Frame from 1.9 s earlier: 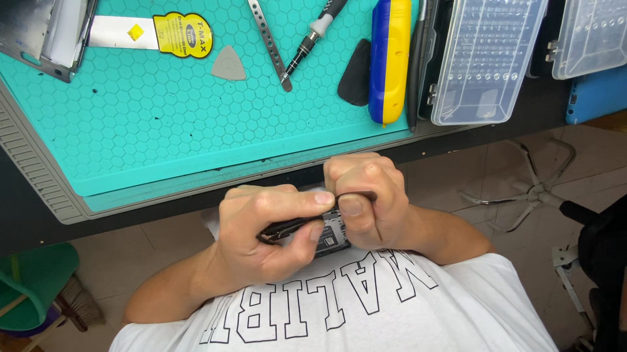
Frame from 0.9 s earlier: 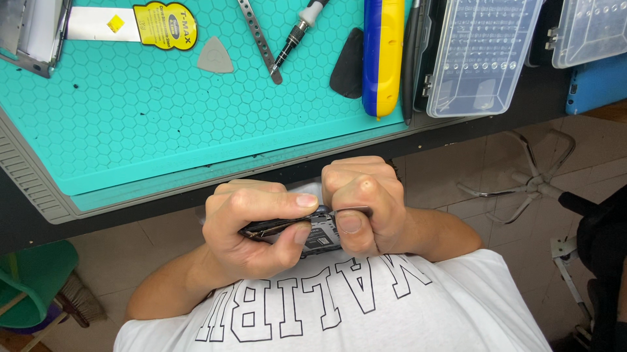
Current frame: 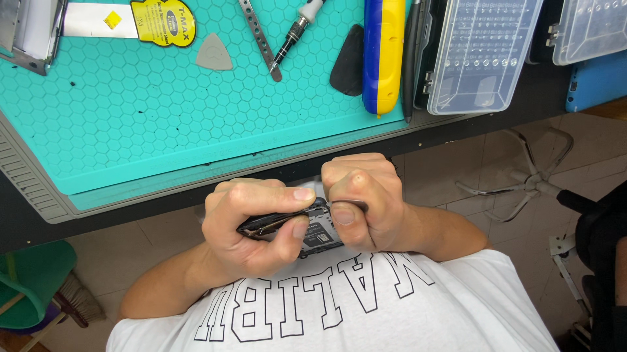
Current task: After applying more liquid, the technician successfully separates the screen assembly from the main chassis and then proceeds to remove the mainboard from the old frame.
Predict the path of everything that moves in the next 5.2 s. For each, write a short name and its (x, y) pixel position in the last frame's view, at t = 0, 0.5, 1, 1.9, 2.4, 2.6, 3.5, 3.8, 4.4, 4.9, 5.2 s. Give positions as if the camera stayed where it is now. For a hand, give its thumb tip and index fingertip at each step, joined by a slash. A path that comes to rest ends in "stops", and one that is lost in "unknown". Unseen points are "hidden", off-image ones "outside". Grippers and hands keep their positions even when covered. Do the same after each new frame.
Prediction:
Samsung phone chassis: (310, 228) (314, 231) (315, 234) (312, 232) (316, 234) (315, 235) (311, 228) (313, 222) (309, 217) (315, 220) (318, 218)
shiny metal triangular pry pick: (347, 202) (356, 196) (361, 214) (351, 207) (350, 207) (365, 211) (355, 209) (351, 207) (333, 197) (339, 208) (346, 208)
left hand: (300, 215)/(298, 194) (319, 224)/(322, 199) (311, 228)/(312, 209) (313, 227)/(314, 201) (331, 237)/(318, 212) (330, 238)/(319, 211) (328, 230)/(317, 203) (335, 226)/(325, 201) (329, 217)/(318, 198) (337, 220)/(322, 205) (339, 221)/(322, 202)
right hand: (337, 204)/(338, 204) (351, 200)/(345, 202) (353, 219)/(351, 214) (345, 211)/(349, 209) (350, 209)/(373, 207) (369, 223)/(392, 217) (351, 208)/(383, 206) (348, 210)/(382, 204) (330, 209)/(366, 189) (333, 207)/(362, 197) (342, 198)/(376, 196)

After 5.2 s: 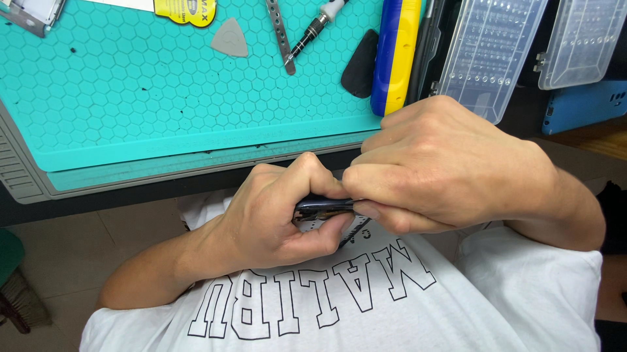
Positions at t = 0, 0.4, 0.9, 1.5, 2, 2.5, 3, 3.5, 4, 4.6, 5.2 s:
Samsung phone chassis: (326, 211) (322, 209) (322, 207) (332, 198) (300, 148) (295, 130) (286, 137) (285, 143) (286, 137) (275, 157) (235, 154)
shiny metal triangular pry pick: (360, 200) (344, 199) (347, 190) (363, 152) (351, 134) (330, 125) (325, 119) (326, 115) (331, 129) (315, 135) (284, 137)
left hand: (346, 216)/(333, 195) (348, 214)/(325, 194) (346, 209)/(328, 188) (362, 239)/(320, 146) (309, 151)/(299, 103) (290, 127)/(303, 62) (301, 134)/(302, 64) (303, 138)/(292, 96) (299, 130)/(288, 91) (303, 187)/(282, 141) (284, 168)/(190, 145)
right hand: (358, 190)/(389, 190) (342, 191)/(366, 187) (345, 192)/(382, 181) (363, 152)/(399, 164) (352, 135)/(365, 147) (330, 117)/(355, 138) (327, 122)/(339, 138) (326, 123)/(338, 146) (328, 122)/(348, 139) (310, 146)/(329, 161) (282, 140)/(312, 149)

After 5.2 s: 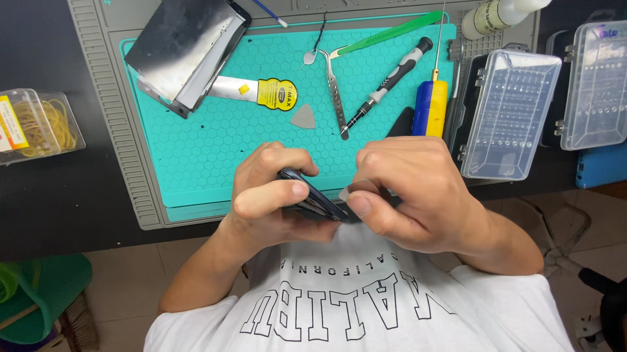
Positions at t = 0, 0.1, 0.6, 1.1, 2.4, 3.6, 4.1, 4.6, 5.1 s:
Samsung phone chassis: (315, 200) (320, 200) (328, 198) (334, 193) (330, 189) (317, 197) (325, 196) (303, 205) (308, 204)
shiny metal triangular pry pick: (353, 191) (346, 190) (347, 188) (359, 188) (366, 196) (387, 194) (354, 104) stops
left hand: (346, 211)/(293, 194) (350, 208)/(303, 196) (357, 209)/(322, 187) (362, 197)/(339, 177) (361, 202)/(341, 192) (352, 216)/(323, 196) (354, 231)/(316, 199) (333, 254)/(299, 208) (324, 229)/(309, 225)
right hand: (355, 194)/(370, 199) (348, 190)/(360, 199) (352, 179)/(379, 191) (367, 180)/(400, 191) (368, 200)/(398, 203) (390, 199)/(395, 205) (365, 224)/(351, 154) (327, 268)/(298, 166) (309, 262)/(305, 163)

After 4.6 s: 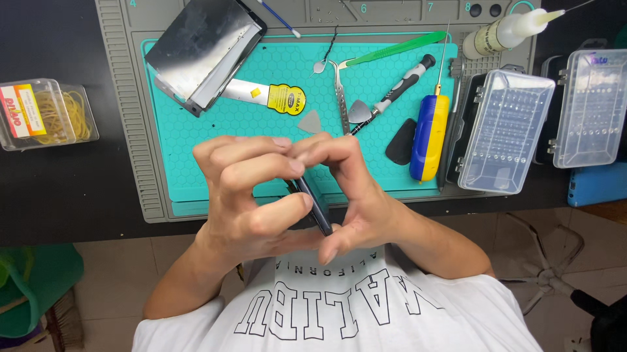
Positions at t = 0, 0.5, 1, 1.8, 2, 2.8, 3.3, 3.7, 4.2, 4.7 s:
Samsung phone chassis: (310, 200) (315, 200) (317, 199) (319, 208) (320, 208) (323, 209) (326, 205) (323, 211) (326, 225) (338, 244)
left hand: (336, 249)/(306, 203) (330, 223)/(315, 219) (346, 237)/(318, 216) (334, 240)/(315, 174) (339, 233)/(312, 174) (336, 231)/(315, 176) (337, 232)/(323, 157) (345, 253)/(325, 163) (366, 268)/(329, 163) (302, 287)/(338, 168)
right hand: (330, 261)/(307, 164) (311, 257)/(314, 162) (319, 261)/(323, 165) (310, 267)/(325, 164) (317, 264)/(328, 162) (317, 256)/(336, 164) (317, 268)/(345, 163) (341, 271)/(350, 167) (382, 285)/(383, 180) (332, 279)/(396, 216)

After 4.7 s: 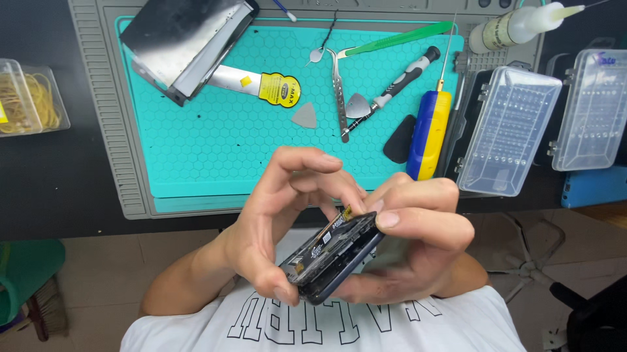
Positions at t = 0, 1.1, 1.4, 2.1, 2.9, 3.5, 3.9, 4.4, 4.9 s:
Samsung phone chassis: (331, 254) (314, 254) (315, 222) (290, 179) (336, 182) (266, 167) (281, 167) (280, 173) (284, 177)
left hand: (291, 302)/(333, 169) (258, 280)/(336, 197) (301, 282)/(289, 170) (285, 164)/(274, 94) (345, 203)/(329, 145) (233, 217)/(212, 86) (292, 196)/(250, 77) (293, 201)/(249, 87) (298, 229)/(246, 101)
right hand: (324, 290)/(395, 225) (326, 280)/(376, 227) (331, 270)/(363, 176) (318, 273)/(318, 161) (338, 225)/(364, 154) (306, 215)/(338, 124) (293, 228)/(307, 139) (294, 222)/(300, 144) (294, 223)/(299, 142)

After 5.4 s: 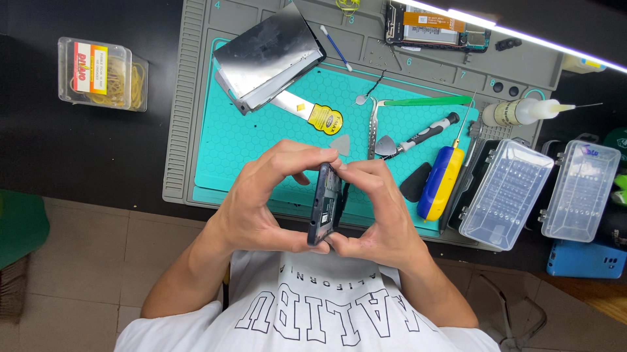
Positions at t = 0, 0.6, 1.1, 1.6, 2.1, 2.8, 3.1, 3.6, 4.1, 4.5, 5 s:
Samsung phone chassis: (326, 203) (309, 222) (299, 211) (306, 188) (319, 204) (314, 184) (328, 190) (331, 194) stops
black and gray precision screwdriver: (418, 138) (418, 138) (418, 138) (418, 138) (410, 151) (444, 157) (421, 172) (419, 174) (416, 178) stops
left hand: (330, 244)/(328, 159) (277, 273)/(275, 170) (254, 246)/(290, 140) (275, 159)/(338, 130) (291, 174)/(348, 144) (282, 158)/(326, 132) (298, 172)/(343, 143) (300, 177)/(345, 147) stops
right hand: (325, 230)/(339, 170) (334, 266)/(393, 207) (323, 277)/(378, 217) (417, 163)/(420, 170) (432, 145)/(440, 139) (482, 165)/(482, 148) (464, 186)/(467, 167) (456, 186)/(463, 168) (454, 195)/(463, 176) (455, 195)/(466, 174) (453, 198)/(466, 180)

